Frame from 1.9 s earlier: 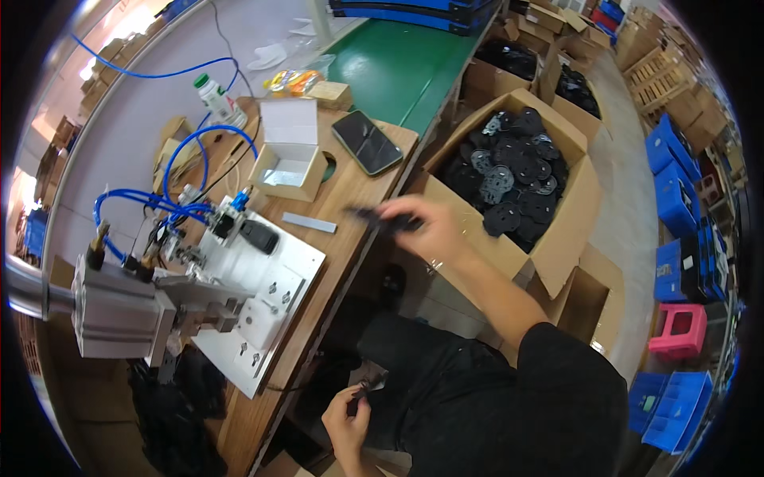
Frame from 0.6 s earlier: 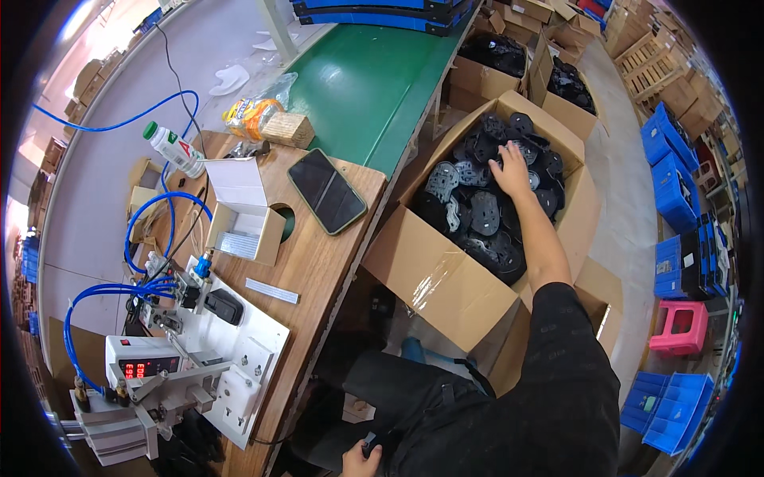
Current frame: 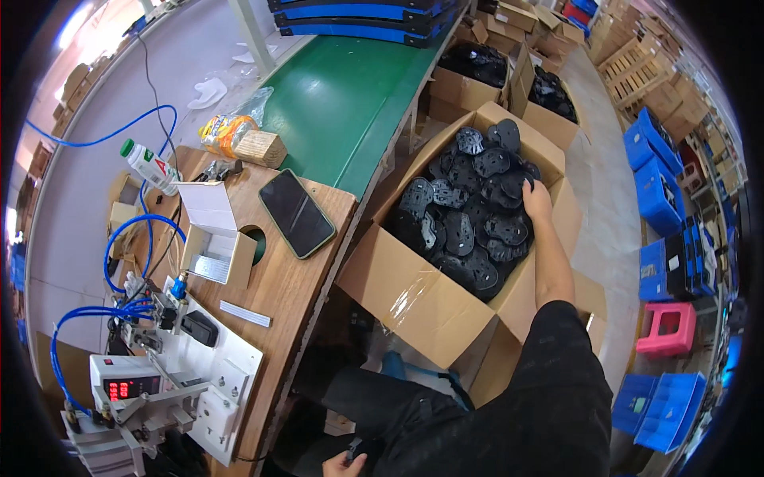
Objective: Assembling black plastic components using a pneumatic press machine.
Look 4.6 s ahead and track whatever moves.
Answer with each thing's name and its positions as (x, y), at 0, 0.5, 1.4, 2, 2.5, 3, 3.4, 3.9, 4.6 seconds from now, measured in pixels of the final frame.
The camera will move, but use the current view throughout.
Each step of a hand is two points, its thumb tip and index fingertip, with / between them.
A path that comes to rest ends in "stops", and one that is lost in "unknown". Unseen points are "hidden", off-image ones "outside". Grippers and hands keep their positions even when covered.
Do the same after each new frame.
black plastic plate: (355, 451) (351, 446) (350, 450) hidden hidden (336, 452) (290, 458) (229, 402) (223, 401)
left hand: (365, 456)/(356, 459) (360, 451)/(356, 456) (360, 454)/(360, 458) (358, 457)/(357, 466) (347, 457)/(346, 462) (348, 454)/(345, 459) (312, 476)/(295, 471) (247, 421)/(233, 409) (257, 424)/(237, 412)
right hand: (525, 182)/(532, 180) (514, 166)/(520, 152) (524, 179)/(527, 168) (469, 157)/(476, 137) (479, 132)/(482, 133) (463, 163)/(459, 137) (478, 133)/(488, 121) (437, 265)/(424, 255) (272, 410)/(228, 411)

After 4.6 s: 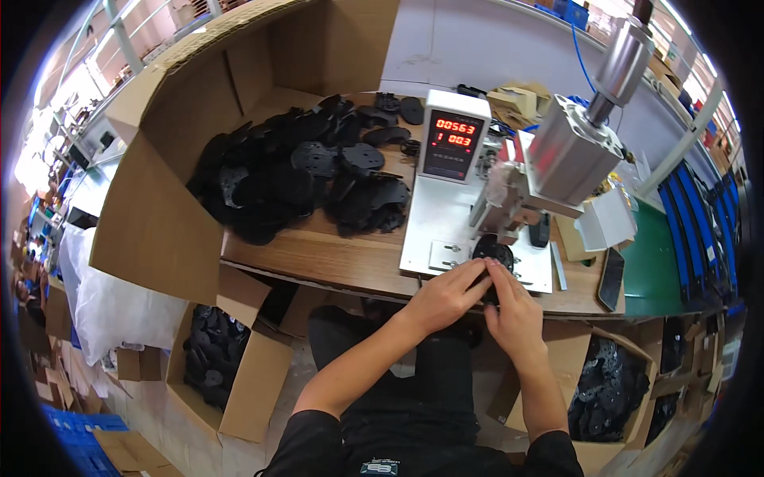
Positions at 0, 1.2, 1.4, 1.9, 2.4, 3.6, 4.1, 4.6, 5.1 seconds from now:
black plastic plate: (493, 258) (493, 268) (494, 270) (487, 267) (604, 372) hidden hidden hidden hidden
black plastic plate: hidden (314, 255) (340, 252) (358, 286) (495, 272) (495, 270) (489, 268) stops
black plastic plate: hidden hidden hidden hidden hidden hidden (343, 204) (358, 275) (413, 290)
left hand: (472, 292)/(489, 274) (304, 278)/(300, 293) (323, 292)/(305, 284) (345, 303)/(346, 296) (476, 288)/(484, 281) (465, 285)/(478, 280) (355, 236)/(348, 204) (354, 306)/(354, 279) (392, 299)/(409, 291)
right hand: (490, 304)/(490, 266) (496, 305)/(488, 275) (497, 308)/(494, 276) (486, 302)/(485, 272) (600, 381)/(609, 367) (485, 305)/(485, 275) (489, 303)/(486, 279) stops

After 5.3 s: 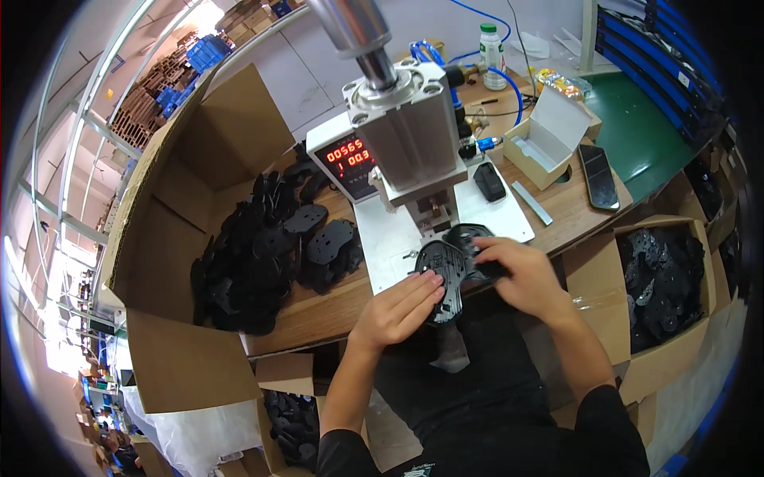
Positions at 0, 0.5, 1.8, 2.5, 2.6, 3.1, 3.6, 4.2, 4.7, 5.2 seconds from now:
black plastic plate: (475, 248) (670, 290) hidden hidden hidden hidden hidden hidden hidden hidden
black plastic plate: (443, 278) (455, 253) (447, 255) (449, 256) (449, 257) (446, 256) (549, 252) hidden hidden hidden
black plastic plate: hidden hidden hidden hidden hidden hidden (455, 435) (446, 278) (450, 256) (450, 247)
left hand: (426, 299)/(436, 285) (448, 280)/(457, 263) (297, 260)/(291, 251) (241, 288)/(237, 283) (242, 305)/(243, 295) (454, 462)/(472, 449) (452, 451)/(462, 428) (432, 307)/(441, 295) (440, 282)/(450, 266) (442, 284)/(450, 263)
right hand: (503, 273)/(487, 254) (660, 305)/(671, 293) (469, 275)/(457, 263) (473, 281)/(457, 263) (475, 282)/(458, 263) (470, 281)/(454, 265) (548, 265)/(551, 239) (587, 293)/(590, 281) (532, 294)/(531, 275) (466, 288)/(442, 256)

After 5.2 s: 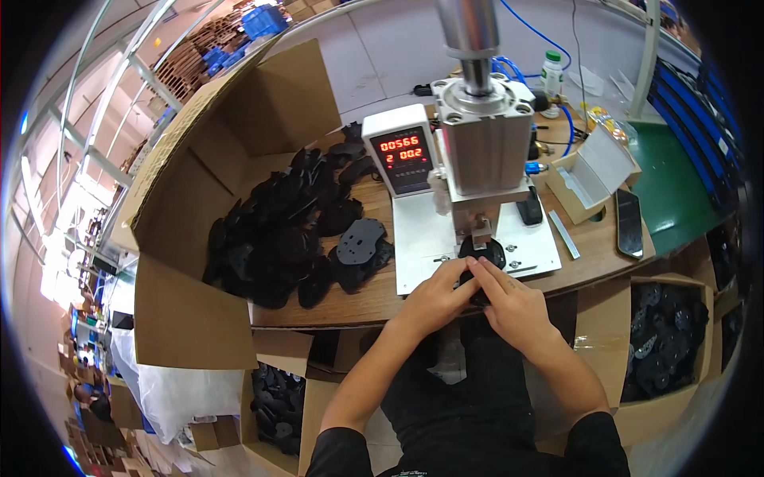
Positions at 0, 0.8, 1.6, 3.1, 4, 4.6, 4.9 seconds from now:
black plastic plate: (361, 241) (352, 217) hidden (484, 265) (479, 268) (490, 270) (641, 303)
black plastic plate: hidden hidden hidden hidden (330, 263) (427, 303) (481, 266)
left hand: (467, 295)/(479, 276) (359, 224)/(343, 219) (420, 400)/(433, 392) (473, 292)/(476, 284) (358, 276)/(339, 253) (409, 325)/(409, 326) (470, 295)/(468, 292)
right hand: (489, 303)/(474, 267) (491, 302)/(481, 278) (491, 300)/(482, 276) (498, 305)/(483, 274) (491, 301)/(480, 283) (507, 299)/(498, 277) (637, 318)/(643, 298)

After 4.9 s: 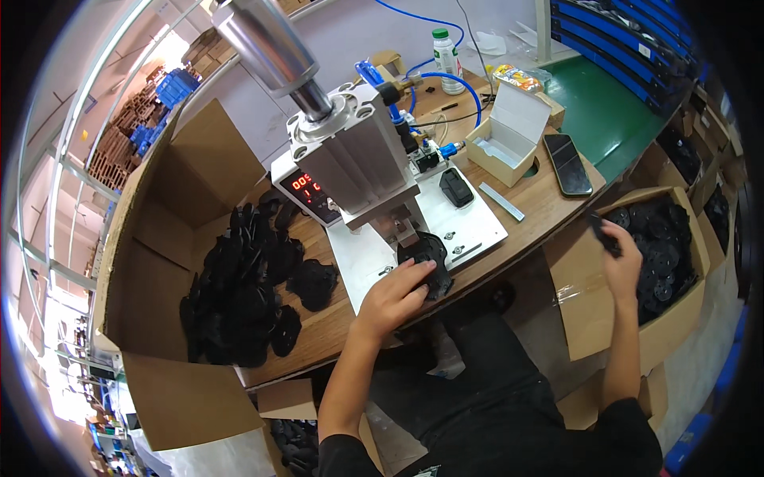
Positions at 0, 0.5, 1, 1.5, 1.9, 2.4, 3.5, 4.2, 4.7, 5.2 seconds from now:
black plastic plate: (605, 235) (656, 259) hidden hidden hidden hidden hidden hidden hidden hidden
black plastic plate: (425, 264) (425, 269) (422, 264) (429, 261) (431, 261) (423, 265) (635, 260) hidden hidden hidden
black plastic plate: (285, 330) (285, 330) (285, 330) (285, 330) (314, 346) (301, 373) (428, 266) (423, 265) stops
black plastic plate: (313, 284) (313, 284) (313, 284) (313, 284) (313, 284) (313, 284) (313, 284) (313, 284) (327, 316) (323, 307)
left hand: (424, 294)/(421, 292) (426, 294)/(421, 296) (426, 295)/(416, 294) (332, 320)/(323, 310) (336, 360)/(320, 345) (287, 380)/(291, 376) (425, 291)/(425, 289) (391, 299)/(385, 283) (338, 338)/(316, 325) (320, 319)/(300, 301)
right hand: (609, 250)/(607, 230) (650, 277)/(657, 263) (450, 298)/(434, 275) (453, 290)/(433, 279) (451, 289)/(438, 280) (441, 294)/(433, 285) (629, 268)/(636, 250) (447, 290)/(433, 275) stops

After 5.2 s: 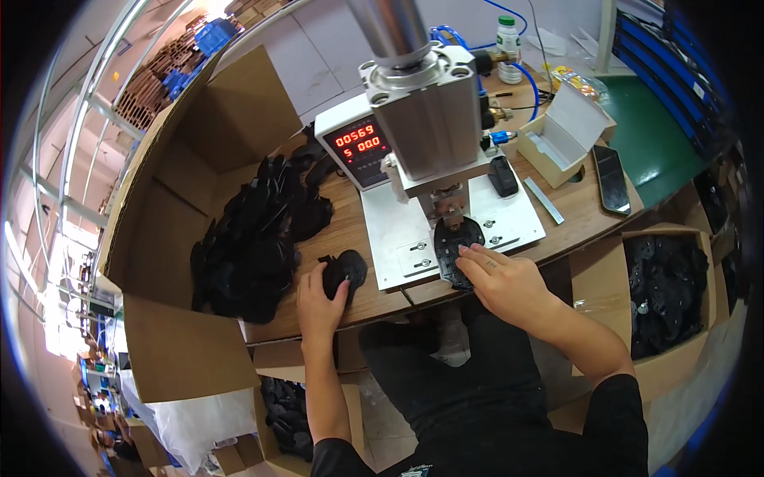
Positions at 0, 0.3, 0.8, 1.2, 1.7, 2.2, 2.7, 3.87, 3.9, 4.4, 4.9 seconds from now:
black plastic plate: (458, 249) (466, 246) (654, 281) (662, 310) (665, 314) (656, 282) hidden hidden hidden hidden hidden
black plastic plate: (345, 272) (347, 270) (466, 248) (472, 249) (465, 248) (463, 251) (462, 245) (457, 249) (459, 249) (582, 243) (667, 291)
black plastic plate: hidden hidden (341, 279) (341, 279) (341, 279) (341, 279) (341, 279) (358, 297) (361, 299) (461, 257) (474, 242)
left hand: (339, 283)/(322, 261) (335, 277)/(331, 264) (449, 273)/(450, 272) (456, 272)/(454, 271) (452, 270)/(448, 274) (445, 270)/(447, 270) (451, 271)/(452, 267) (374, 329)/(362, 311) (372, 329)/(362, 312) (450, 283)/(460, 271) (469, 270)/(475, 255)
right hand: (478, 278)/(465, 261) (478, 275)/(472, 258) (652, 290)/(657, 274) (660, 319)/(669, 305) (661, 319)/(671, 307) (651, 287)/(659, 273) (484, 280)/(466, 252) (494, 277)/(475, 254) (493, 277)/(474, 254) (587, 252)/(583, 229) (666, 303)/(672, 288)

